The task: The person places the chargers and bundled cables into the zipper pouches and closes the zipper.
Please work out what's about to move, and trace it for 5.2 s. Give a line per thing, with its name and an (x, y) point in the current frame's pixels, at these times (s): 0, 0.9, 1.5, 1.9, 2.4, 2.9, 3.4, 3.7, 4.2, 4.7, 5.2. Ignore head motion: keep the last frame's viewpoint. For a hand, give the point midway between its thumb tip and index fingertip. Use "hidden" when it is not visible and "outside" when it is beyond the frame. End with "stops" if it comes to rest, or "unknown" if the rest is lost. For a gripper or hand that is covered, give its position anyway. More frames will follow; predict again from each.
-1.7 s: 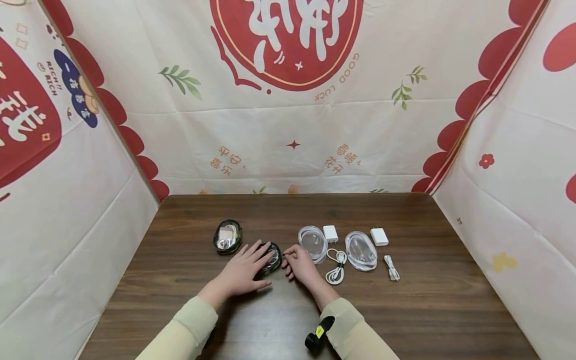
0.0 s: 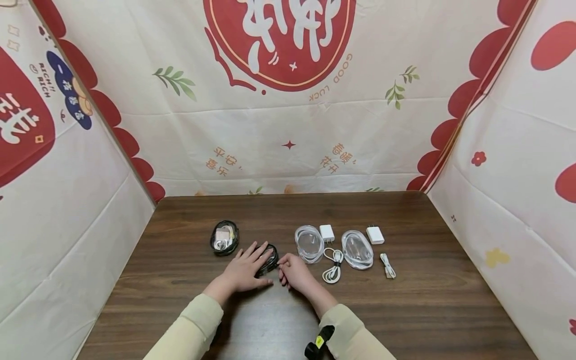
black zipper pouch with clear lid: (265, 258) (265, 256) (262, 257) (262, 252) (263, 242) (264, 238) stops
right hand: (287, 266) (289, 264) (279, 274) (281, 262) (283, 250) (285, 247) (287, 250) (290, 256) (318, 252) (326, 248) (320, 255)

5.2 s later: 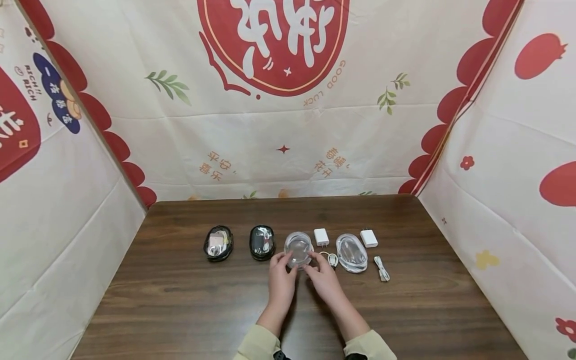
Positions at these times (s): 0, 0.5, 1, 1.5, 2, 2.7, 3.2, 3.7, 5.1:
clear white zipper pouch: (299, 250) (297, 251) (299, 255) (298, 255) (296, 255) (295, 256) (294, 257) (293, 259) (301, 264)
white bundled cable with black tie: (332, 260) (332, 260) (332, 260) (332, 260) (332, 260) (325, 269) (324, 267) (324, 261) (303, 267)
left hand: (305, 258) (302, 258) (296, 254) (293, 251) (293, 251) (289, 251) (288, 252) (288, 251) (295, 254)
right hand: (315, 259) (314, 261) (313, 266) (311, 269) (337, 266) (344, 286) (346, 276) (348, 260) (327, 260)

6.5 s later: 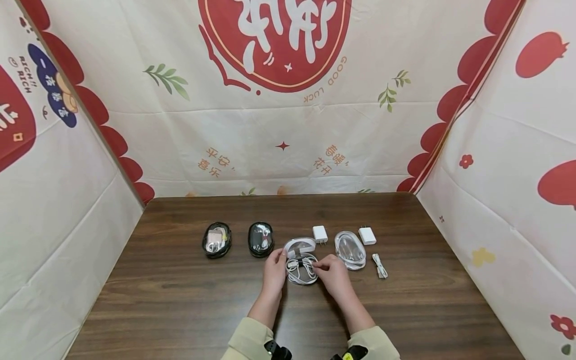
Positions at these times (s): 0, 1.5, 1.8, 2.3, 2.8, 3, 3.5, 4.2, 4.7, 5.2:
white charger: (320, 233) (319, 232) (318, 231) (313, 233) (313, 232) (316, 235) (316, 246) (303, 267) stops
right hand: (322, 268) (328, 234) (327, 233) (323, 236) (324, 234) (328, 237) (328, 250) (315, 268) (315, 267) (327, 260)

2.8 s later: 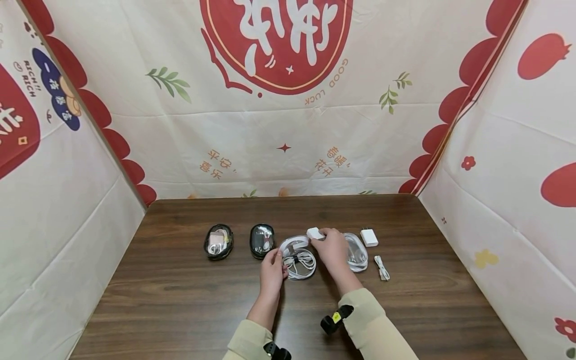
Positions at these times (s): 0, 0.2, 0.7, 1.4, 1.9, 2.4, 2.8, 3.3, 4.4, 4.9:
clear white zipper pouch: (298, 258) (297, 257) (298, 257) (301, 262) (302, 262) (302, 265) stops
white charger: (315, 234) (318, 237) (317, 248) (304, 269) (304, 268) (305, 269) (305, 269) hidden hidden hidden
left hand: (291, 250) (290, 250) (291, 249) (295, 252) (296, 249) (297, 253) (296, 257) (302, 257) (299, 263) (298, 265)
right hand: (325, 235) (330, 239) (330, 251) (317, 269) (316, 268) (329, 262) (312, 255) (307, 269) (307, 275) (305, 278)

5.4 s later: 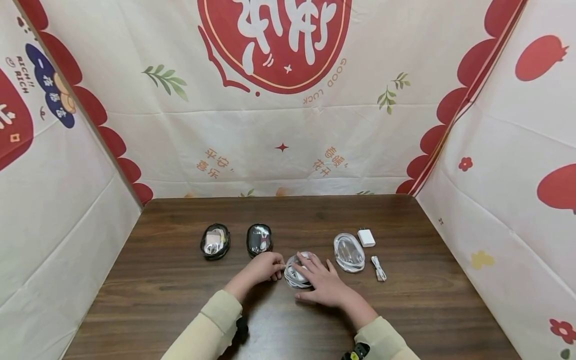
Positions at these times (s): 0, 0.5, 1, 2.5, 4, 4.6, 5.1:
left hand: (293, 270) (292, 280) (295, 286) (290, 265) stops

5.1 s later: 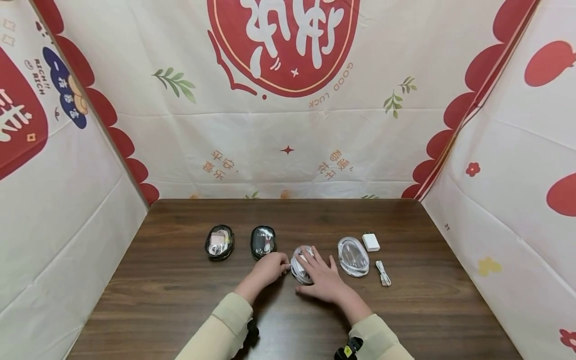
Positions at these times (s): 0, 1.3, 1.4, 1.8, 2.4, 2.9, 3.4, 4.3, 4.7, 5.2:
left hand: (298, 269) (302, 281) (301, 281) (299, 279) (296, 266) (297, 267) (296, 270) (302, 282) stops

